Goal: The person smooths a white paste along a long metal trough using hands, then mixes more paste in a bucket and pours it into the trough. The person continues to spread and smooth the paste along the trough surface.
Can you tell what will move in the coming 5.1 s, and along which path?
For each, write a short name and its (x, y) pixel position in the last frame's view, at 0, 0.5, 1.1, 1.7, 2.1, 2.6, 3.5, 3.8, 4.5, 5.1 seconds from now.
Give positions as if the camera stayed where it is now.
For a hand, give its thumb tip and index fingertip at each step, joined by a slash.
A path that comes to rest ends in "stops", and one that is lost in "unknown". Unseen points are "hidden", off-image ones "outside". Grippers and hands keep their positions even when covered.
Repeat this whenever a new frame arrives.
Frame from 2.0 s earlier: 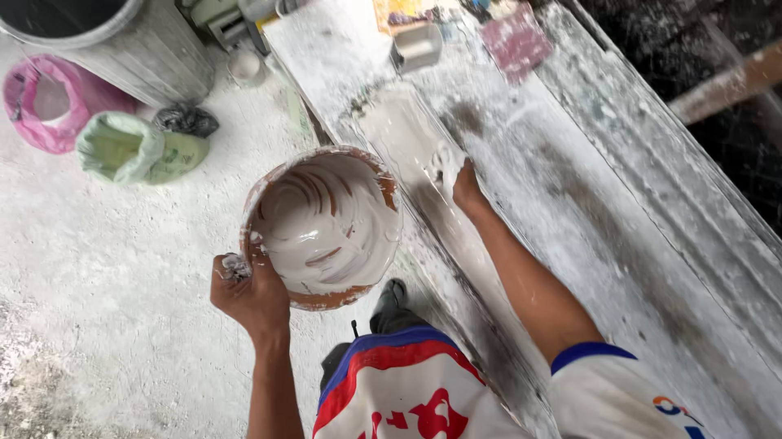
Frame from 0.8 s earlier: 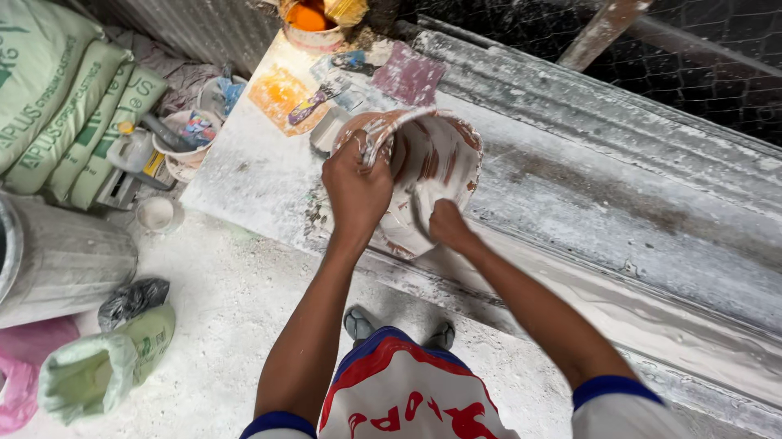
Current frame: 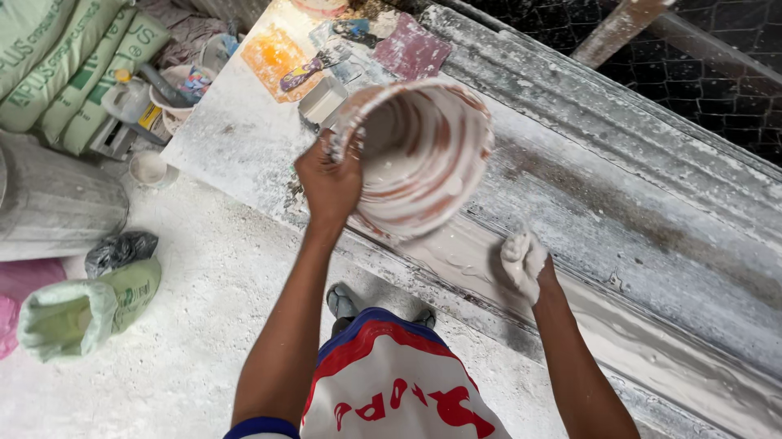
orange plaster-coated bucket: (409, 156) (388, 159) (401, 180) (402, 171) (409, 173) (407, 190) (478, 204) (372, 149) (251, 146) (250, 159)
left hand: (353, 141)/(355, 135) (335, 153)/(338, 153) (352, 159)/(351, 160) (351, 151)/(351, 150) (360, 157)/(358, 160) (375, 175)/(373, 165) (430, 209)/(432, 199) (313, 169)/(320, 177) (200, 194)/(201, 199) (205, 213)/(208, 216)
right hand: (524, 226)/(522, 236) (433, 161)/(425, 167) (384, 170)/(386, 139) (374, 173)/(375, 154) (415, 137)/(415, 125) (399, 196)/(399, 185) (466, 203)/(456, 195) (539, 234)/(524, 222) (416, 160)/(410, 164) (402, 100)/(399, 101)

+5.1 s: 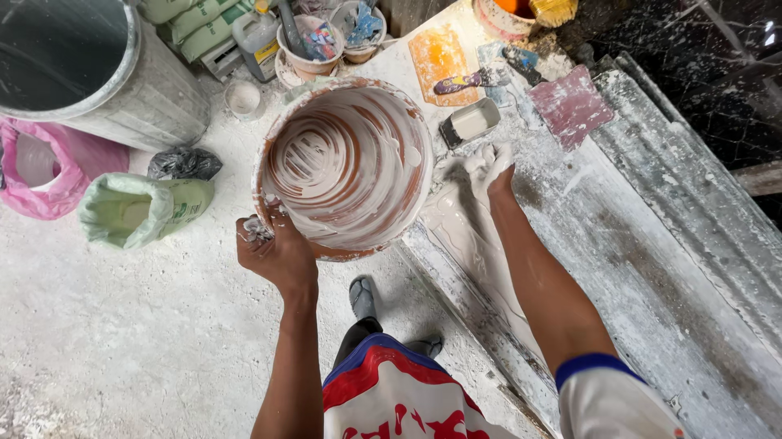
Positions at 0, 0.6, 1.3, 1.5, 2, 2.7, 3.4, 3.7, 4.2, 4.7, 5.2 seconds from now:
orange plaster-coated bucket: (343, 168) (541, 294) outside (710, 434) (731, 424) outside (679, 437) (581, 390) (324, 226) (249, 104) (298, 131)
left hand: (277, 209)/(279, 214) (420, 221)/(422, 213) (532, 295)/(539, 289) (551, 283)/(556, 276) (553, 274)/(550, 272) (594, 350)/(592, 338) (574, 342)/(581, 341) (413, 235)/(400, 231) (260, 190)/(245, 175) (244, 154)/(241, 151) (323, 213)/(319, 208)
right hand: (498, 139)/(491, 136) (524, 206)/(516, 176) (542, 280)/(575, 240) (509, 314)/(507, 278) (603, 329)/(589, 351) (569, 272)/(554, 260) (532, 303)/(513, 307) (593, 271)/(590, 300) (453, 198)/(451, 214) (511, 225)/(502, 226) (596, 381)/(589, 374)

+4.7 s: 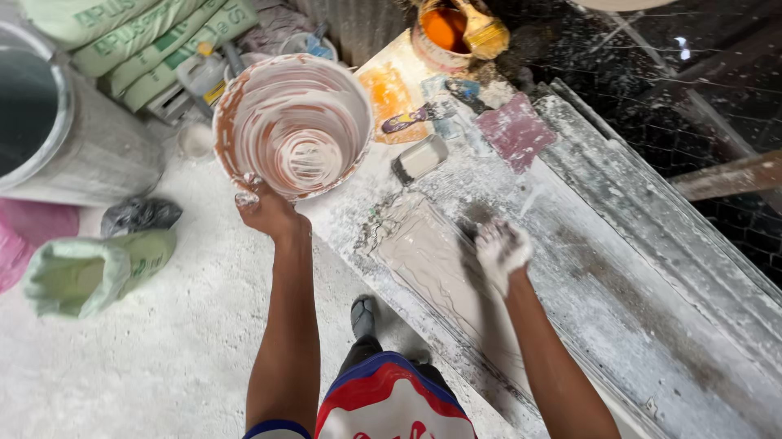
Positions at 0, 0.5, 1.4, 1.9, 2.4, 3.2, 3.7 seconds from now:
orange plaster-coated bucket: (295, 128) (338, 148) stops
flat blue-gray metal scraper: (444, 116) (444, 116) (444, 116) (412, 122) (461, 154) (530, 361) (376, 349)
left hand: (256, 172)/(252, 170) (333, 223)/(328, 218) (389, 142)/(377, 127) (412, 151)/(400, 148) (463, 168)/(457, 157) (494, 377)/(489, 363) (377, 373)/(375, 361)
right hand: (511, 221)/(502, 223) (604, 362)/(596, 356) (613, 434)/(603, 422) (595, 425)/(584, 411) (574, 393)/(565, 396) (545, 310)/(541, 315) (471, 340)/(474, 309)

